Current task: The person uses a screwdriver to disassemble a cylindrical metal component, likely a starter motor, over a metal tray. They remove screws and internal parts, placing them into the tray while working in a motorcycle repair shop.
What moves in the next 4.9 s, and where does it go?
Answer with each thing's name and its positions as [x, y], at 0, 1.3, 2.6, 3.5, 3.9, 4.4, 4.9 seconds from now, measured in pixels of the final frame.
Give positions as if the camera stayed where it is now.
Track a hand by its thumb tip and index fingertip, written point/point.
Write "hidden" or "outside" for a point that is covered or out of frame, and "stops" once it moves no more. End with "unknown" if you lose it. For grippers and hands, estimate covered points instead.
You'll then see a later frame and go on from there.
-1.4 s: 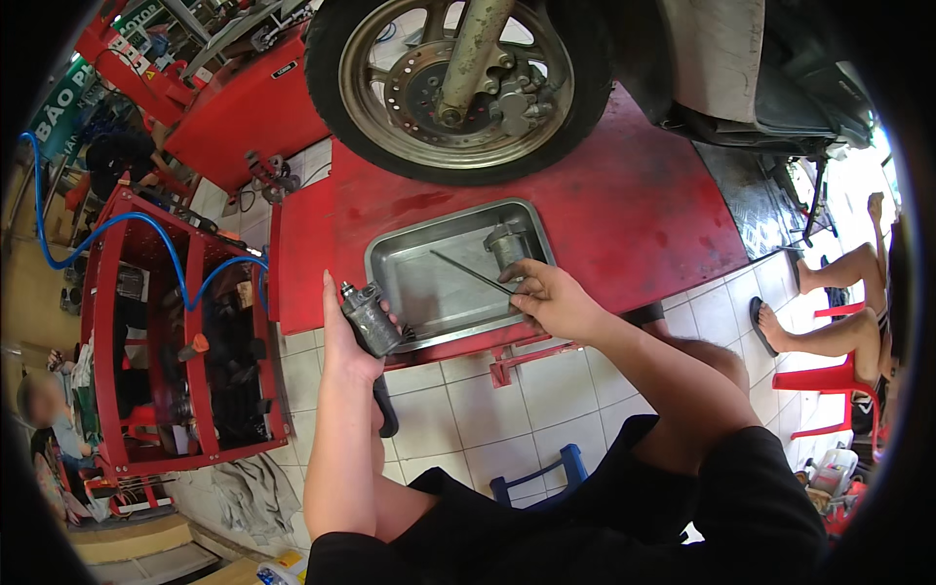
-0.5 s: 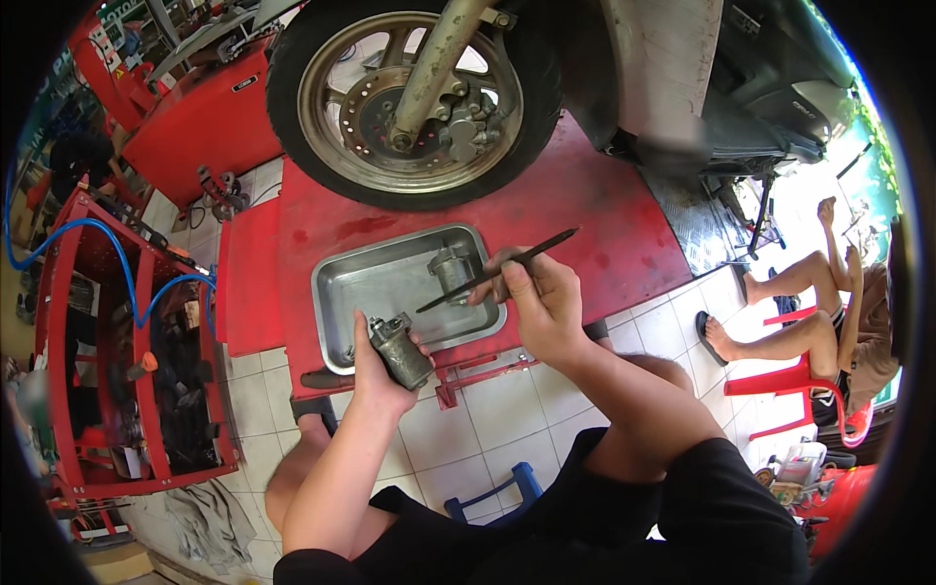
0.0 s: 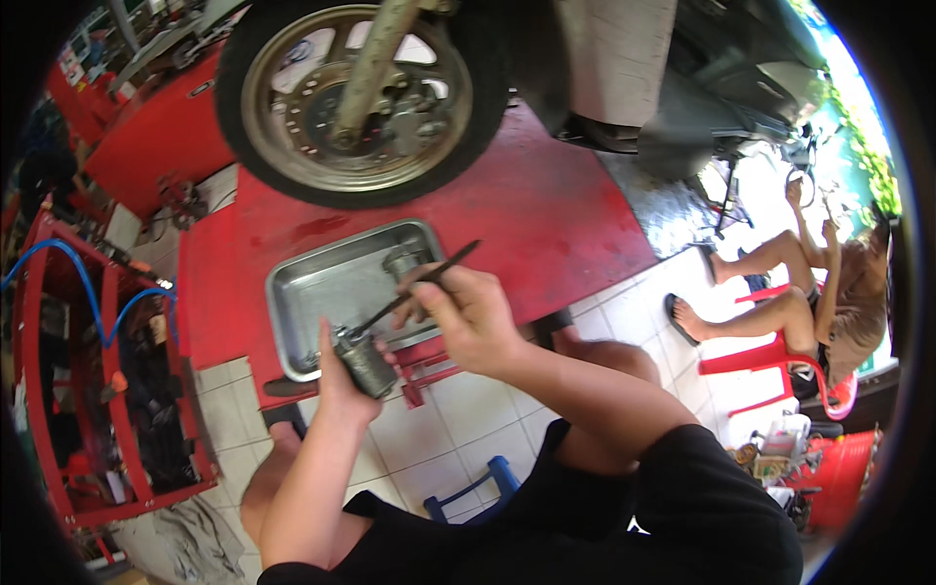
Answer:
long black screwdriver shaft: [417, 287] [422, 287] [438, 308] [436, 293] [429, 283] [430, 281] [442, 297]
cylindrical starter motor housing: [369, 367] [369, 377] [373, 380] [378, 380] stops
metal motor end cap: [351, 339] [351, 351] [356, 350] [359, 354] stops
left hand: [321, 317]/[369, 333] [323, 326]/[367, 341] [329, 326]/[369, 347] [332, 328]/[375, 348] stops
right hand: [416, 286]/[405, 290] [406, 288]/[404, 259] [395, 318]/[396, 303] [409, 302]/[408, 266] [401, 297]/[398, 271] [396, 308]/[387, 297] [408, 310]/[394, 293]

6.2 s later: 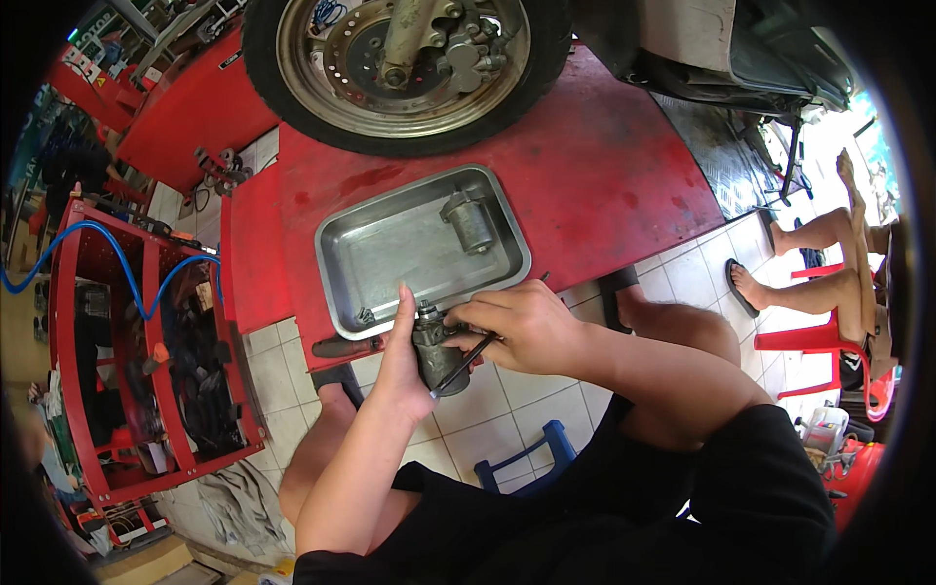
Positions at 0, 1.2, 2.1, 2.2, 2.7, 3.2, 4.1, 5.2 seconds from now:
long black screwdriver shaft: [480, 348] hidden [368, 248] [363, 248] [451, 253] [473, 359] [526, 393] [747, 209]
cylindrical starter motor housing: [442, 363] [428, 356] [272, 373] [273, 370] [325, 370] [456, 352] [473, 390] [439, 416]
metal motor end cap: [430, 322] [479, 231] [375, 262] [372, 266] [369, 273] [366, 282] stops
motor armature with copper windings: hidden [432, 325] [250, 328] [250, 325] [337, 317] [460, 338] [488, 372] [657, 196]
left hand: [395, 288]/[458, 308] [364, 301]/[433, 309] [229, 331]/[280, 303] [231, 329]/[281, 303] [399, 330]/[387, 291] [481, 368]/[472, 318] [490, 420]/[500, 368] [447, 443]/[456, 417]
right hand: [460, 349]/[458, 319] [462, 273]/[484, 232] [382, 282]/[385, 241] [377, 287]/[381, 245] [413, 301]/[457, 298] [469, 360]/[477, 332] [490, 377]/[520, 365] [701, 168]/[678, 204]

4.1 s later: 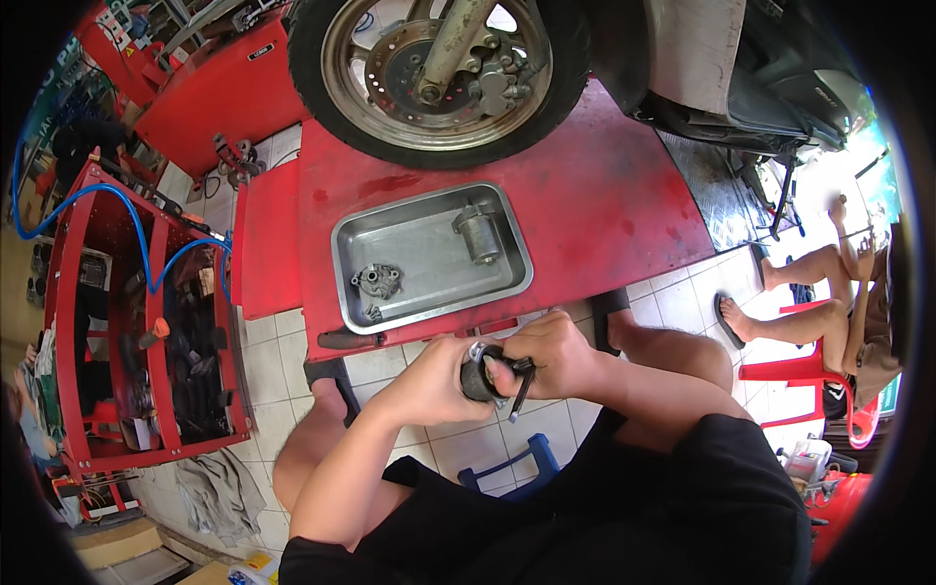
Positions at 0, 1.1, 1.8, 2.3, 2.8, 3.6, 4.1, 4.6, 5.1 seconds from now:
long black screwdriver shaft: [522, 390] [730, 235] [496, 266] [424, 238] [456, 244] [562, 222] [581, 215] [562, 239] [518, 173]
cylindrical starter motor housing: [478, 377] [438, 405] [454, 411] [432, 393] [380, 347] [419, 278] [408, 284] [399, 284] [399, 284]
motor armature with copper windings: [490, 366] [650, 219] [457, 264] [375, 238] stops
left hand: [486, 414]/[498, 367] [441, 438]/[451, 414] [436, 417]/[442, 406] [414, 403]/[420, 387] [410, 370]/[390, 329] [424, 287]/[404, 252] [405, 283]/[392, 253] [467, 404]/[466, 373] [466, 418]/[471, 379]
right hand: [490, 373]/[517, 365] [690, 197]/[669, 228] [476, 233]/[491, 258] [387, 225]/[394, 236] [423, 242]/[424, 237] [541, 223]/[530, 232] [576, 228]/[585, 238] [565, 252]/[542, 239] [579, 257]/[537, 213]

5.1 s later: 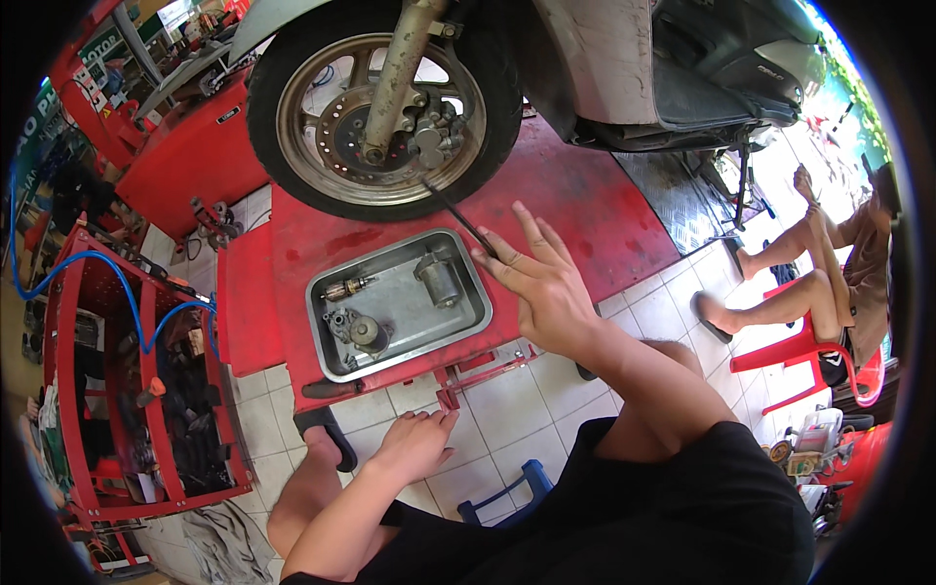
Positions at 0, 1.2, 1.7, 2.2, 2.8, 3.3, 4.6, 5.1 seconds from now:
long black screwdriver shaft: [461, 219] [454, 227] [477, 194] [489, 305] [456, 295] [455, 288] [484, 279] [483, 298]
right hand: [529, 289]/[482, 255] [516, 303]/[495, 287] [525, 290]/[499, 264] [506, 324]/[500, 317] [476, 325]/[484, 322] [471, 325]/[479, 322] [500, 285]/[506, 285] [496, 329]/[493, 324]

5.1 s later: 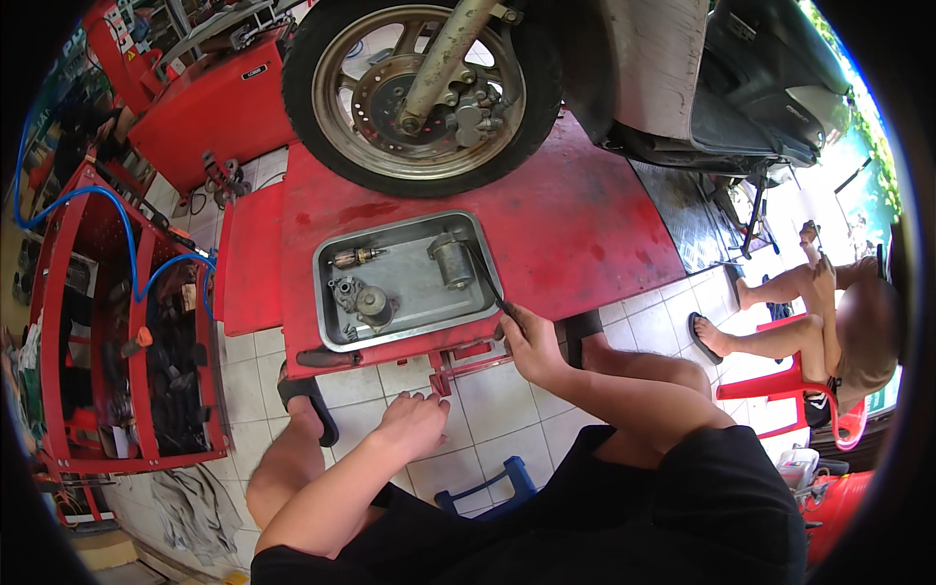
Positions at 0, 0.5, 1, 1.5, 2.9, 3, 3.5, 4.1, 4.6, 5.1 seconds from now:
long black screwdriver shaft: [493, 285] [484, 300] [484, 291] [482, 277] [423, 369] [426, 367] [426, 335] [412, 343] [414, 348] [421, 337]
assembled grey starter motor: [450, 259] [450, 259] [450, 259] [450, 259] [345, 339] [342, 338] [340, 315] [356, 326] [369, 332] [377, 333]
left hand: [441, 442]/[436, 412] [442, 442]/[435, 413] [441, 443]/[435, 414] [440, 441]/[434, 412] [286, 297]/[342, 294] [281, 297]/[337, 294] [269, 302]/[326, 283] [298, 303]/[342, 292] [323, 303]/[358, 295] [333, 305]/[363, 293]
right hand: [503, 318]/[499, 313] [486, 315]/[493, 331] [482, 304]/[502, 323] [492, 293]/[498, 329] [462, 381]/[486, 409] [463, 381]/[488, 409] [456, 375]/[450, 379] [461, 381]/[449, 378] [459, 381]/[449, 388] [461, 369]/[453, 394]

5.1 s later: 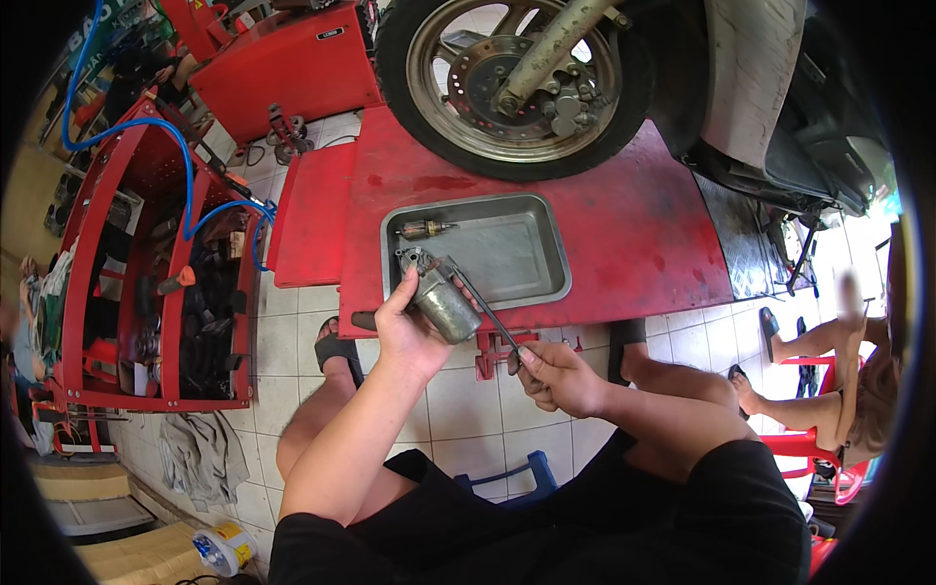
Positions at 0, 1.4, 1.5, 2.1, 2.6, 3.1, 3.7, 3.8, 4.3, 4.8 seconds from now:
long black screwdriver shaft: [488, 313] [483, 339] [483, 339] [486, 341] [494, 353] [493, 339] [495, 330] [495, 329] [512, 346] [517, 353]
right hand: [524, 352]/[510, 375] [518, 364]/[517, 391] [518, 364]/[517, 391] [523, 369]/[531, 396] [529, 380]/[535, 410] [522, 372]/[520, 392] [518, 358]/[514, 369] [520, 353]/[513, 369] [523, 345]/[514, 371] [523, 344]/[513, 370]

